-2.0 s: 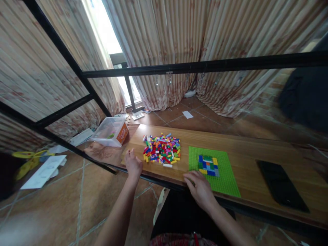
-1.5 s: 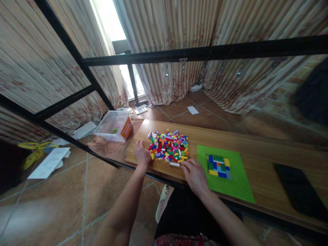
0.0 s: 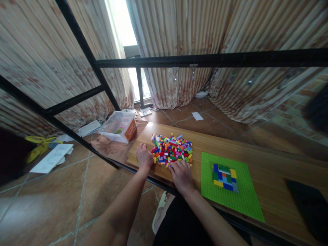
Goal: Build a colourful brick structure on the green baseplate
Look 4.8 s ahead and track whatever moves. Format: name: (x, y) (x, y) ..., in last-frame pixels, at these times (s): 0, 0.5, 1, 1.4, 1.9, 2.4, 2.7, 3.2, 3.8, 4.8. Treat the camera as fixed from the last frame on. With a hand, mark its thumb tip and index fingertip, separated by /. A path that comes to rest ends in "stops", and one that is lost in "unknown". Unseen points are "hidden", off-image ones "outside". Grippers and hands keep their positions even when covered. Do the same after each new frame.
small purple brick: hidden (189, 152) (190, 158) (184, 178) (178, 180) hidden hidden hidden (180, 172) (180, 171)
small green brick: hidden hidden hidden hidden hidden hidden hidden (187, 149) (236, 172) (229, 166)
left hand: (146, 150)/(147, 145) (146, 150)/(147, 145) (146, 147)/(145, 143) (186, 181)/(187, 182) (180, 179)/(178, 183) (177, 172)/(174, 172) (183, 174)/(183, 173) (181, 172)/(183, 169) (184, 175)/(183, 171) (184, 175)/(184, 171)
right hand: (170, 167)/(169, 167) (191, 155)/(187, 152) (192, 160)/(189, 157) (184, 181)/(183, 182) (184, 174)/(182, 175) (188, 150)/(183, 150) (186, 149)/(184, 149) (189, 152)/(187, 151) (234, 173)/(233, 170) (228, 172)/(227, 167)

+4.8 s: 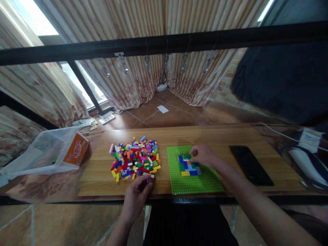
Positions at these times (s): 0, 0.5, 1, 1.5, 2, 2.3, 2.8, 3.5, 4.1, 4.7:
small purple brick: (148, 180) (152, 180) (183, 157) (182, 156) (174, 160) stops
left hand: (152, 183)/(152, 177) (155, 182)/(156, 176) (184, 159)/(186, 154) (183, 158)/(184, 154) (175, 163)/(175, 160) (175, 163)/(175, 160) (173, 162)/(175, 158) stops
right hand: (191, 160)/(190, 156) (199, 155)/(198, 152) (208, 159)/(205, 160) (208, 159)/(205, 160) (205, 155)/(203, 155) (197, 155)/(195, 152) (200, 157)/(195, 155) (197, 161)/(192, 158) (197, 162)/(191, 158) (200, 160)/(194, 154)

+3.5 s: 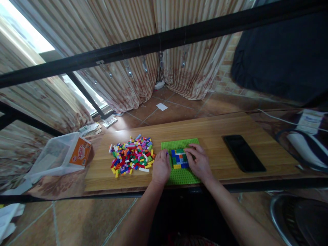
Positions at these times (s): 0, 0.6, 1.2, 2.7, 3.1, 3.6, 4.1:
small purple brick: (168, 153) (168, 153) (168, 154) (173, 150) (174, 151) hidden hidden
left hand: (167, 156)/(168, 152) (167, 156)/(168, 153) (167, 157)/(168, 152) (171, 151)/(174, 149) (173, 151)/(175, 151) stops

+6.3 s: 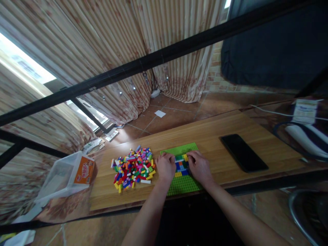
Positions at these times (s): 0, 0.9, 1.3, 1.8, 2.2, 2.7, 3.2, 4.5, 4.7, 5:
long white brick: (146, 182) (146, 182) (146, 182) (146, 182) (146, 183) (149, 186) (188, 166) (179, 161) stops
left hand: (172, 157)/(175, 161) (174, 159)/(176, 158) (157, 169)/(157, 163) (105, 188)/(105, 182) (108, 185)/(109, 179) stops
right hand: (191, 157)/(185, 156) (190, 157)/(186, 156) (190, 158)/(187, 156) (173, 173)/(171, 171) (148, 186)/(147, 186) (153, 189)/(147, 185) (189, 168)/(190, 167) (180, 161)/(181, 160) stops

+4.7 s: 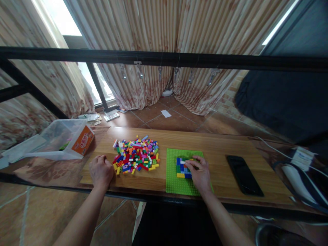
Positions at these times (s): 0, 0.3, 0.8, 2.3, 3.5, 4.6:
right hand: (187, 163)/(186, 163) (186, 163)/(185, 162) (185, 163)/(184, 163) (187, 160)/(186, 159) (175, 143)/(175, 146) (174, 147)/(171, 145)

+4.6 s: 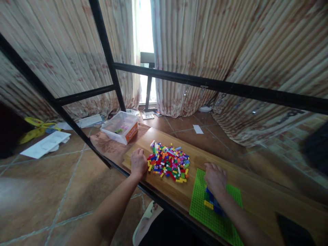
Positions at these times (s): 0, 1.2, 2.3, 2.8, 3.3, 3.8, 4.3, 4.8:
long red brick: hidden hidden (222, 203) (214, 195) (213, 196) (213, 198) (213, 199) (212, 193)
right hand: (208, 169)/(204, 165) (175, 161)/(171, 158) (227, 212)/(224, 205) (216, 201)/(214, 193) (212, 200)/(212, 193) (224, 204)/(221, 197) (215, 196)/(214, 194) (213, 196)/(213, 194)

